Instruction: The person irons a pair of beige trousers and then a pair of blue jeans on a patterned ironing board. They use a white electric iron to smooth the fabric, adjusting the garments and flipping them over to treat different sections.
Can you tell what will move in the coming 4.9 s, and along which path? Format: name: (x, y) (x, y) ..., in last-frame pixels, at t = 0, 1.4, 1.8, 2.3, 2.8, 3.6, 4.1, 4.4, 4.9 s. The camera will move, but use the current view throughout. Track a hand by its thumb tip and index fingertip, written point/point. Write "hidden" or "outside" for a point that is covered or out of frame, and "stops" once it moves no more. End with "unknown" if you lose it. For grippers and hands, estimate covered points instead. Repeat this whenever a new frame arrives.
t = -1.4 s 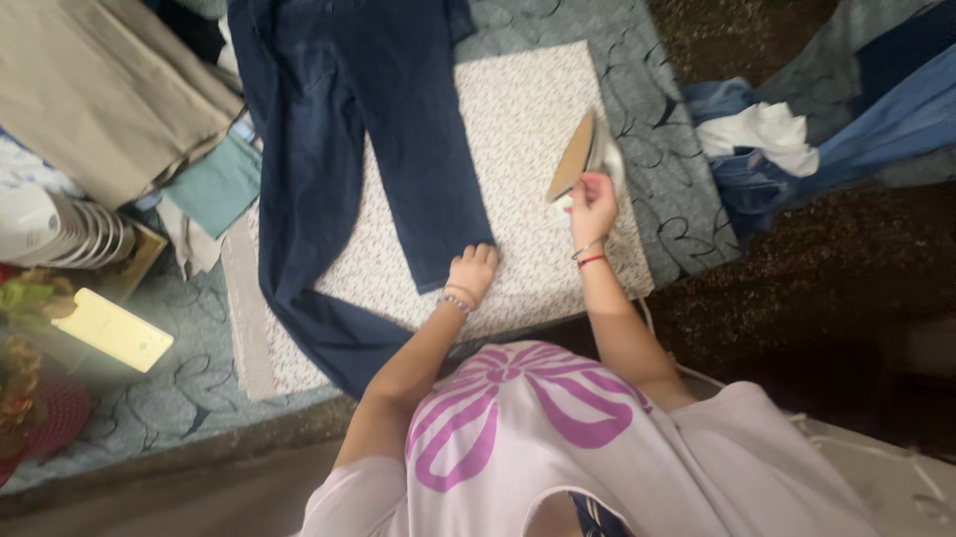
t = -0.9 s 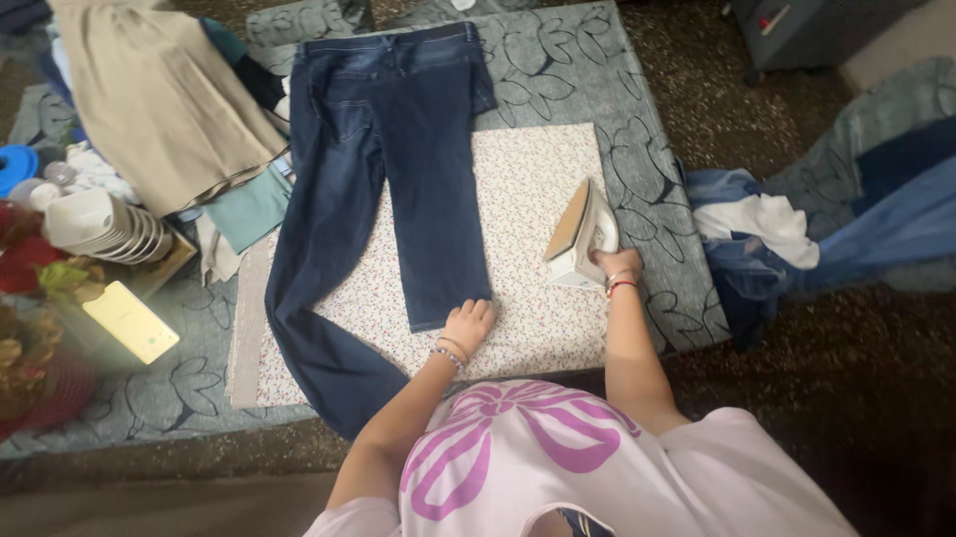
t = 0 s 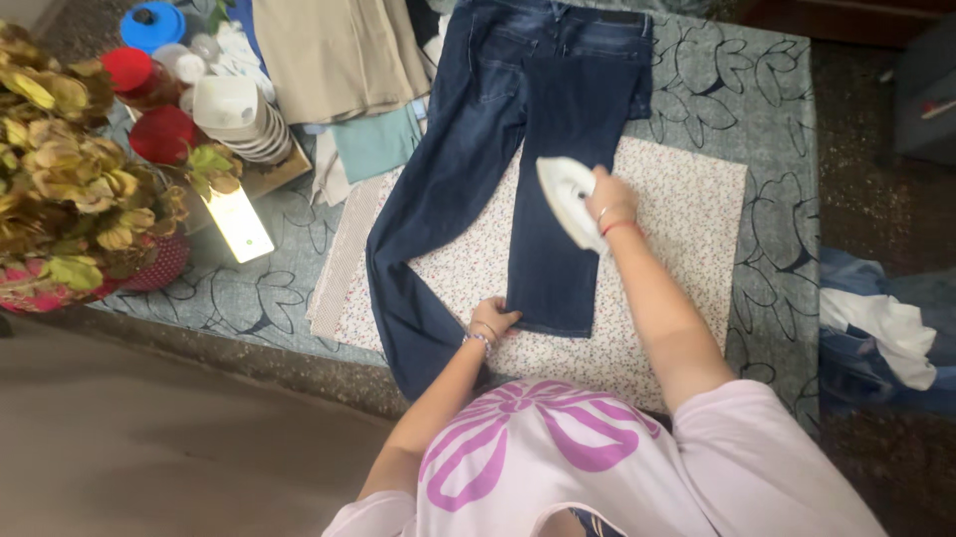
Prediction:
white electric iron: (572, 201) (565, 251) (515, 288) (550, 268) (550, 244) (570, 155) (545, 175) (540, 203) (546, 173)
dark blue jeans: (530, 127) (534, 164) (508, 119) stops
left hand: (519, 313)/(513, 311) (505, 332)/(493, 325) (474, 299)/(471, 302) (483, 270)/(474, 260) (532, 278)/(514, 245) (530, 273)/(509, 241) (518, 264)/(493, 236) (515, 264)/(487, 236) (511, 265)/(482, 238)
right hand: (584, 196)/(590, 181) (586, 257)/(583, 239) (535, 289)/(525, 274) (570, 264)/(567, 249) (567, 235)/(569, 223) (583, 154)/(589, 142) (560, 166)/(562, 156) (553, 193)/(551, 183) (551, 166)/(552, 156)

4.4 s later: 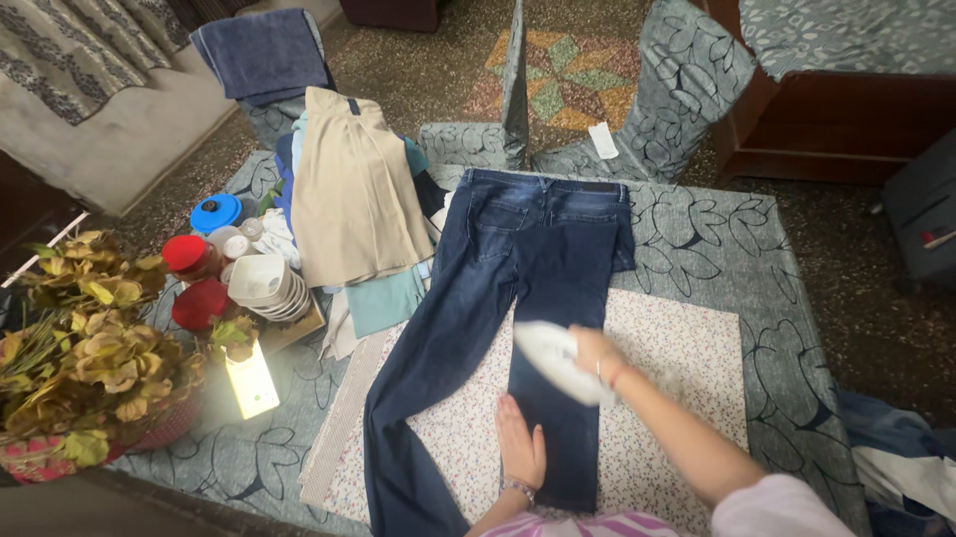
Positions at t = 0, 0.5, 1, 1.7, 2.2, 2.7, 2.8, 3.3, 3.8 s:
white electric iron: (560, 361) (564, 331) (576, 340) (535, 357) (543, 416) (545, 448) (533, 448) (542, 490) (501, 461)
dark blue jeans: (521, 286) (521, 286) (521, 286) (489, 290) (457, 364) (472, 367) (468, 371) (470, 358) (477, 358)
left hand: (536, 426)/(507, 396) (533, 428)/(502, 399) (516, 410)/(488, 402) (491, 462)/(489, 474) (469, 531)/outside outside outside (456, 494)/(453, 503) (458, 496)/(456, 509)
right hand: (572, 351)/(569, 342) (569, 325)/(568, 315) (583, 336)/(586, 324) (537, 355)/(540, 341) (547, 417)/(545, 404) (540, 445)/(547, 435) (530, 441)/(540, 427) (543, 483)/(546, 458) (506, 457)/(510, 434)

